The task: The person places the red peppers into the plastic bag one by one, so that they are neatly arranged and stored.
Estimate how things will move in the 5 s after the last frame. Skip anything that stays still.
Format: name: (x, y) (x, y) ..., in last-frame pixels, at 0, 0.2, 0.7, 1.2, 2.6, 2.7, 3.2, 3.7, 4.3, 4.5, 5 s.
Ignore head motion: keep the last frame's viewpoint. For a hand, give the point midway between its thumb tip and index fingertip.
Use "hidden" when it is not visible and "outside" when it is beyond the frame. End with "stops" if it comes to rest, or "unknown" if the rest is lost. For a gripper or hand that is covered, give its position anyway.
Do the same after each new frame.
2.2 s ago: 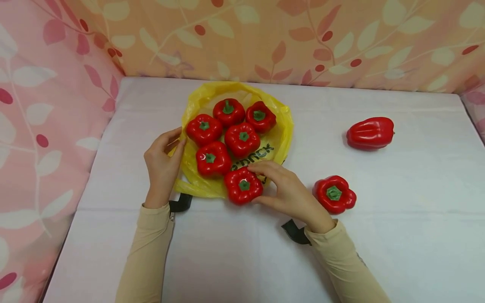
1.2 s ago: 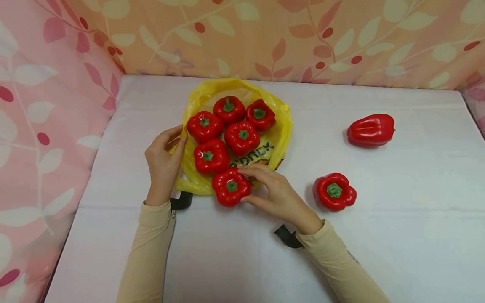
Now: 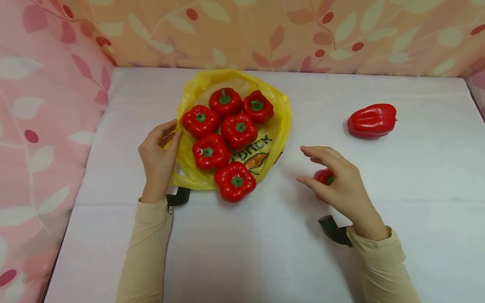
red bell pepper: (371, 121) (371, 121) (371, 121) (371, 121) (356, 123) (355, 124) (349, 125) (351, 122) (318, 134) (288, 143) (263, 149)
right hand: (300, 166) (318, 162) (384, 134) (407, 118) (364, 122) (362, 123) (356, 125) (357, 127) (327, 140) (296, 147) (270, 154)

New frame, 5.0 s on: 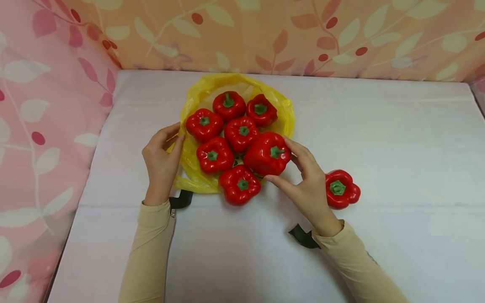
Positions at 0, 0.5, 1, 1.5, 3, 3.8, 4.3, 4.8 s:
red bell pepper: (240, 185) (240, 185) (240, 185) (240, 185) (231, 193) (229, 185) (239, 192) (239, 192)
red bell pepper: (268, 154) (266, 157) (259, 161) stops
right hand: (274, 158) (269, 161) (263, 166) (258, 170) (237, 201) (234, 194) (242, 195) (245, 199)

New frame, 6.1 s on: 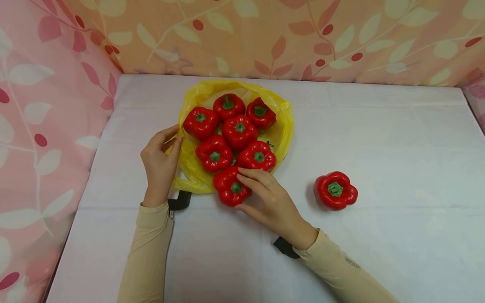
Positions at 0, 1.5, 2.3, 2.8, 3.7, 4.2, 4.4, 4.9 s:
left hand: (178, 131) (167, 171) (195, 182) (194, 193) (170, 147) (181, 139) stops
right hand: (234, 195) (233, 192) (234, 191) (233, 188) (288, 169) (334, 181) (333, 188) (333, 191)

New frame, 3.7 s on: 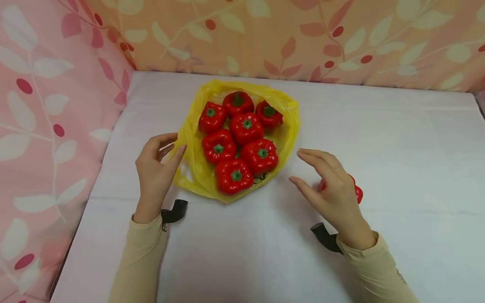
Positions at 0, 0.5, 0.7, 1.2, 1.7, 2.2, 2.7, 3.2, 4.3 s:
red bell pepper: (352, 190) (352, 190) (341, 187) (342, 187) (336, 172) (319, 146) (289, 119) (283, 120) hidden
left hand: (179, 141) (190, 134) stops
right hand: (293, 166) (339, 181) (338, 188) (338, 191) (335, 178) (320, 152) (290, 124) (284, 123) unknown

